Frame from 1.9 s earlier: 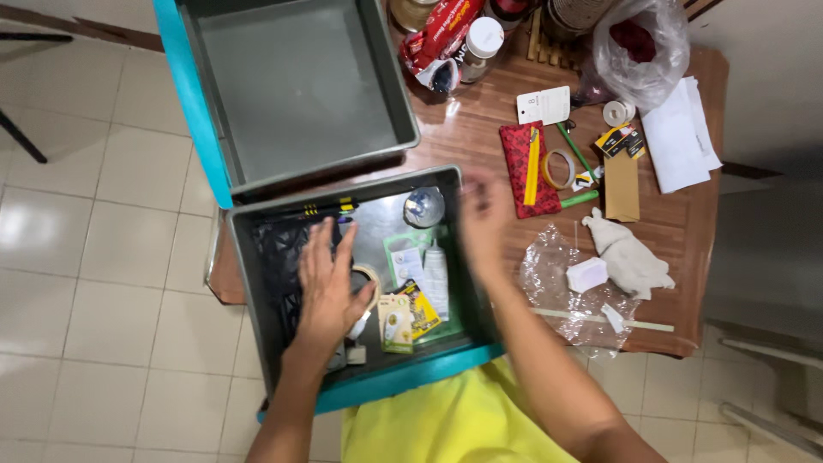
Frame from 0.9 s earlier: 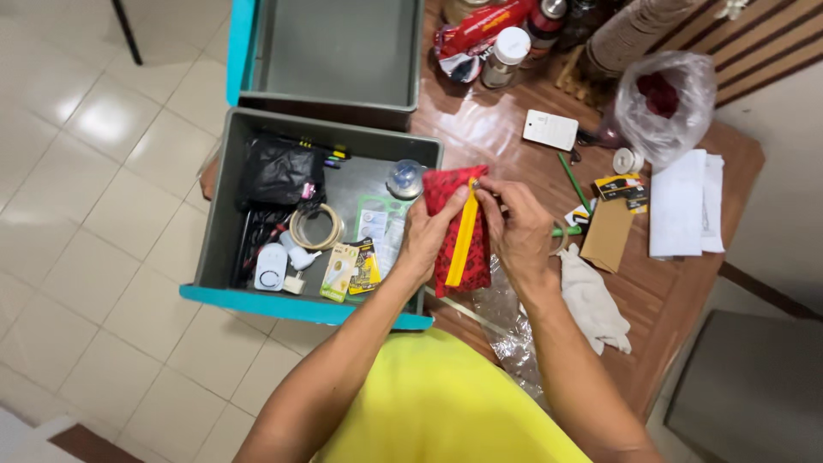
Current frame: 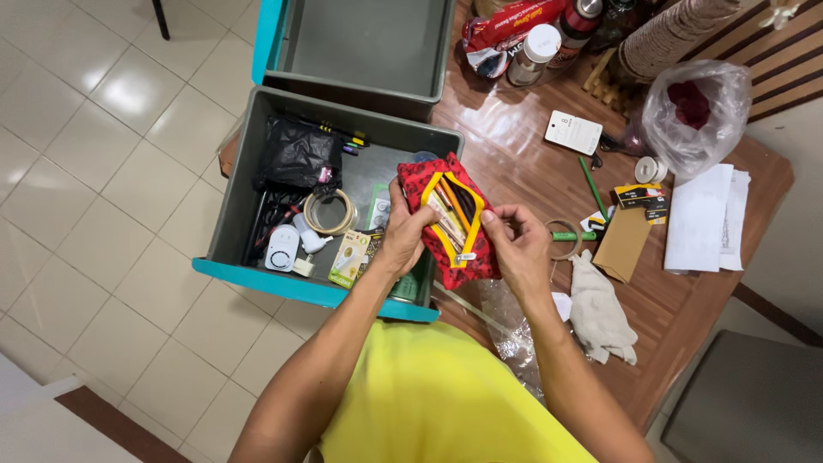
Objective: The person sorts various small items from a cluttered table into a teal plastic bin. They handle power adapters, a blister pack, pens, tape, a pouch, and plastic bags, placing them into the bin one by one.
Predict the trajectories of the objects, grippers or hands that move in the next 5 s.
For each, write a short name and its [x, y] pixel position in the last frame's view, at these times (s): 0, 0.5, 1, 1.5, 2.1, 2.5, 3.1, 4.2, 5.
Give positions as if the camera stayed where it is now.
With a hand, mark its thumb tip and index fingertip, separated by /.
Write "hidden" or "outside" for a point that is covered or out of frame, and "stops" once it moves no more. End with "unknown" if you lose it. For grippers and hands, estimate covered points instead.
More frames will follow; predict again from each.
red pouch with yellow zipper: [449, 221] [441, 217] [436, 199] [450, 206] [456, 209] [456, 209] [449, 207] [493, 184] [494, 135]
pale yellow blister card with white back: [574, 132] [574, 132] [574, 132] [574, 132] [574, 132] [574, 132] [574, 132] [574, 132] [572, 151]
left hand: [434, 211]/[416, 173] [413, 212]/[413, 167] [425, 223]/[450, 215] [419, 212]/[456, 209] [421, 218]/[457, 216] [423, 220]/[457, 215] [427, 233]/[455, 223] [494, 206]/[476, 166] [512, 189]/[503, 169]
right hand: [487, 213]/[488, 216] [485, 212]/[479, 214] [467, 215]/[473, 202] [474, 214]/[486, 194] [490, 216]/[488, 200] [491, 214]/[484, 205] [437, 262]/[449, 239] [504, 188]/[510, 178] [594, 160]/[596, 145]

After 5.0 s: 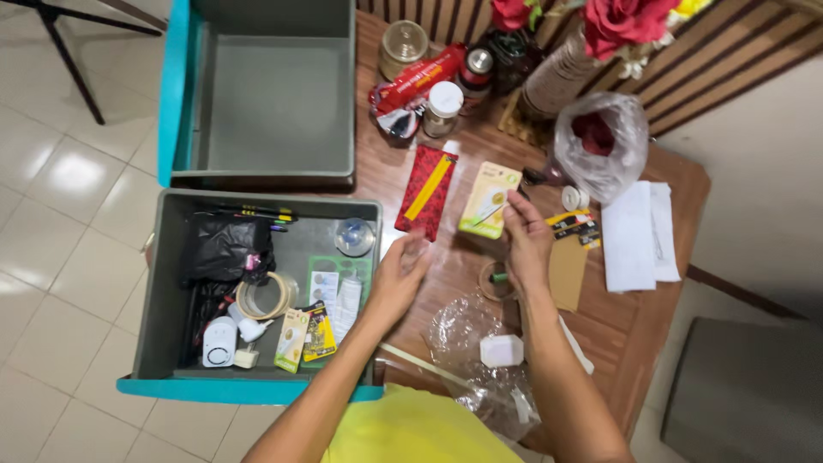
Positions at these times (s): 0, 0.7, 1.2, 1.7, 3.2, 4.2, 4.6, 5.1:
red pouch with yellow zipper: [426, 192] [426, 192] [426, 192] [426, 192] [426, 192] [426, 192] [413, 186] [409, 236]
pale yellow blister card with white back: [490, 199] [379, 323] [244, 302] [295, 343] [331, 330] stops
small white tape spool: [574, 197] [553, 204] [405, 273] [331, 309] [311, 363] stops
green highlighter with black cap: [499, 277] [499, 277] [499, 277] [499, 277] [499, 277] [485, 259] [490, 258] [434, 206]
yellow and black blister pack: [318, 331] [318, 331] [318, 331] [318, 331] [283, 325] [300, 327] stops
left hand: [429, 257]/[420, 236] [381, 338]/[376, 313] [244, 319]/[234, 299] [294, 347]/[278, 330] [311, 351]/[313, 345] [393, 292]/[391, 275] [431, 257]/[425, 219] [424, 267]/[424, 265]
right hand: [507, 210]/[507, 194] [546, 212]/[548, 205] [405, 283]/[413, 261] [318, 325]/[318, 308] [447, 289]/[453, 278] [478, 269]/[472, 279] [495, 265]/[479, 265] [435, 216]/[441, 200]

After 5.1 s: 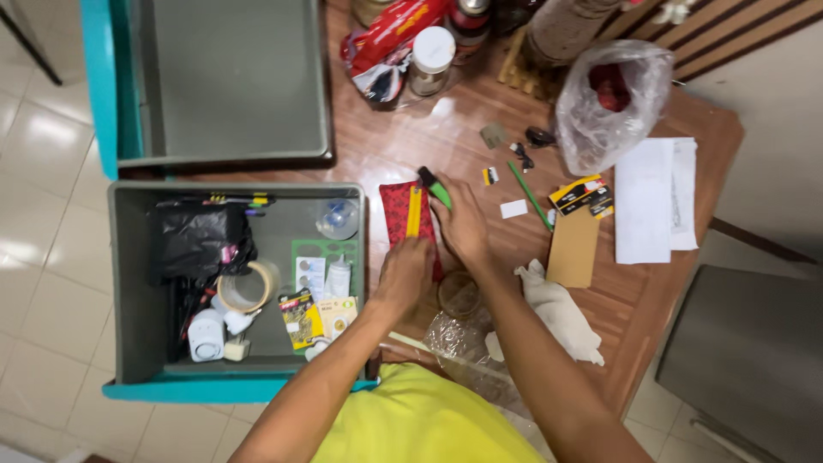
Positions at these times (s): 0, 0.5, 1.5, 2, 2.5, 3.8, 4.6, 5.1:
red pouch with yellow zipper: [409, 221] [408, 238] [408, 238] [408, 238] [408, 238] [413, 254] [434, 245] [437, 246]
green highlighter with black cap: [436, 188] [394, 256] [276, 350] [269, 343] [263, 336] stops
green pencil: [530, 195] [530, 195] [530, 195] [530, 195] [518, 192] [435, 189] [470, 169] [436, 264]
yellow and black blister pack: [301, 318] [301, 318] [301, 318] [295, 336] [289, 331] stops
left hand: [427, 258]/[428, 255] [416, 308]/[389, 266] [273, 357]/[252, 357] [282, 346]/[261, 336] [353, 351]/[355, 331] [425, 204]/[423, 201] [429, 277]/[417, 264] [418, 259]/[414, 254]
right hand: [437, 202]/[444, 182] [417, 261]/[407, 252] [333, 362]/[322, 352] [367, 344]/[359, 331] [528, 234]/[539, 220] [430, 213]/[430, 216] [472, 202]/[469, 202] [443, 288]/[446, 280]

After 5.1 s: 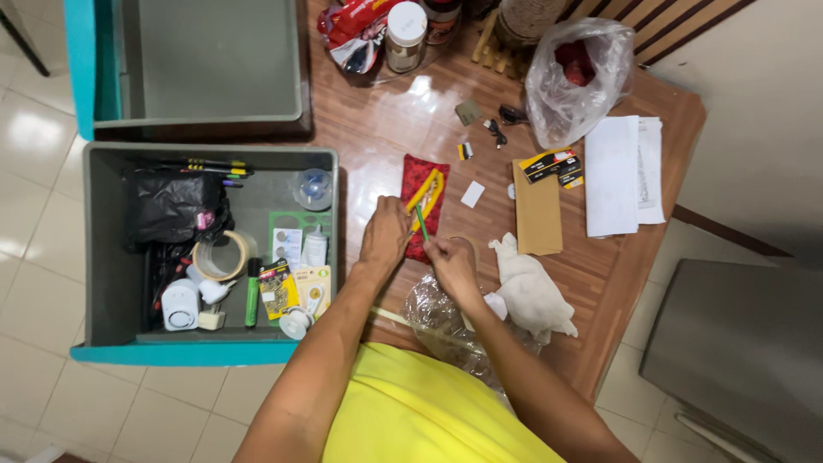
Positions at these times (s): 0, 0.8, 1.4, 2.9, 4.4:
round black gadget: [512, 114] [512, 114] [512, 114] [512, 114] [429, 205]
left hand: [403, 212]/[400, 208] [411, 238]/[396, 218] [414, 250]/[413, 245] [403, 251]/[394, 230] [404, 215]/[412, 204]
right hand: [427, 240]/[430, 235] [435, 244]/[419, 217] [426, 253]/[428, 244] [410, 243]/[405, 234] [446, 202]/[443, 214]

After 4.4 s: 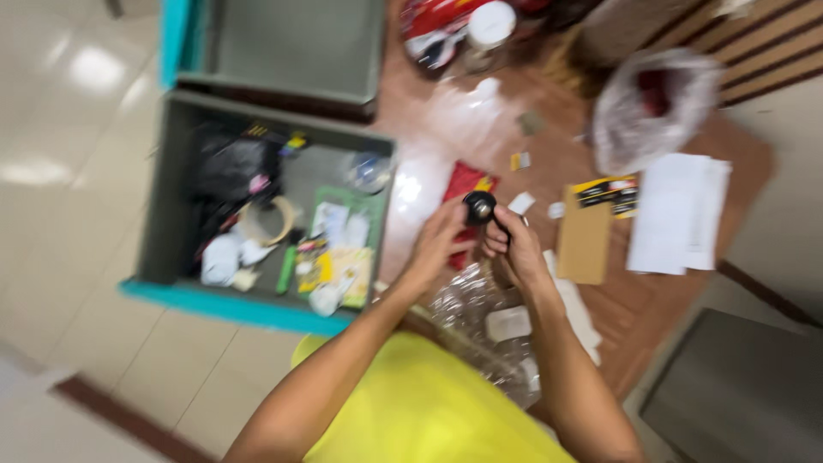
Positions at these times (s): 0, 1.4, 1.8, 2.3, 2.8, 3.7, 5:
round black gadget: [478, 207] [221, 212] stops
short black cable: hidden [365, 268] [421, 299] [424, 291] [376, 286] [276, 273] [340, 301]
thin yellow tape roll: [507, 268] [507, 268] [507, 268] [507, 268] [507, 268] [507, 268] [496, 217]
small white disc: [556, 210] [556, 210] [556, 210] [563, 223] [499, 242] hidden hidden
left hand: [456, 213]/[465, 203] [356, 288]/[363, 257] [401, 271]/[407, 261] [420, 300]/[414, 293] [426, 298]/[430, 278] [278, 282]/[294, 270] [340, 307]/[352, 300]
right hand: [501, 209]/[494, 220] [379, 280]/[391, 247] [543, 225]/[555, 211] [559, 220]/[565, 223] [493, 243]/[494, 246] [454, 276]/[489, 268] [515, 239]/[505, 229]

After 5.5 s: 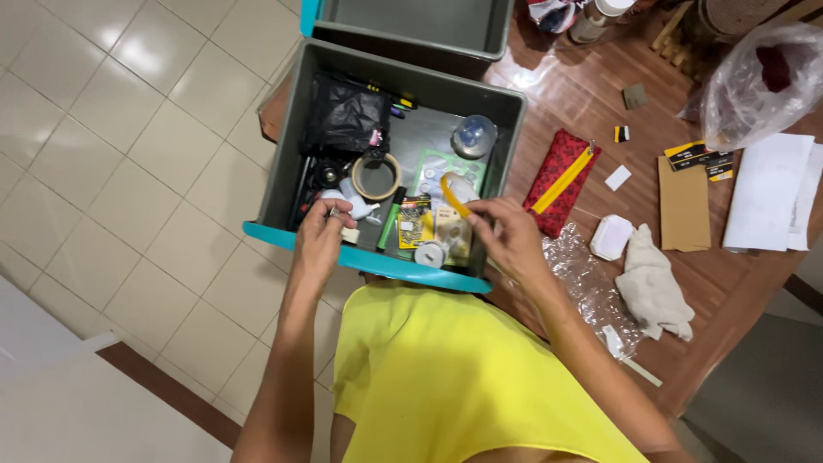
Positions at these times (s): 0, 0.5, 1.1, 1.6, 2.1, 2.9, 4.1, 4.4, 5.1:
thin yellow tape roll: [458, 195] [398, 172] [406, 146] [369, 173] [390, 170] stops
small white plastic case: [611, 237] [611, 237] [611, 237] [611, 237] [634, 217] [556, 181] [435, 129] stops
small white card: [617, 177] [617, 177] [617, 177] [617, 177] [617, 177] [617, 177] [705, 161] [813, 120] [813, 120]
brown envelope: [684, 205] [684, 205] [684, 205] [684, 205] [684, 205] [684, 205] [684, 205] [667, 199] [733, 222]
black and yellow packaging cards: [700, 158] [700, 158] [700, 158] [700, 158] [700, 158] [700, 158] [700, 158] [705, 159] [753, 143]
left hand: [340, 215]/[348, 208] [356, 193]/[353, 171] [364, 198]/[353, 190] [350, 199]/[340, 175] [486, 209]/[493, 204] [518, 243]/[522, 250] [536, 219]/[537, 233] [550, 221]/[549, 235] [575, 226]/[573, 239]
right hand: [472, 221]/[470, 207] [392, 197]/[389, 189] [397, 164]/[395, 157] [393, 183]/[387, 161] [597, 217]/[637, 203] [603, 177]/[565, 187] [668, 167]/[683, 155] [725, 166]/[788, 163] [819, 188]/[804, 182]

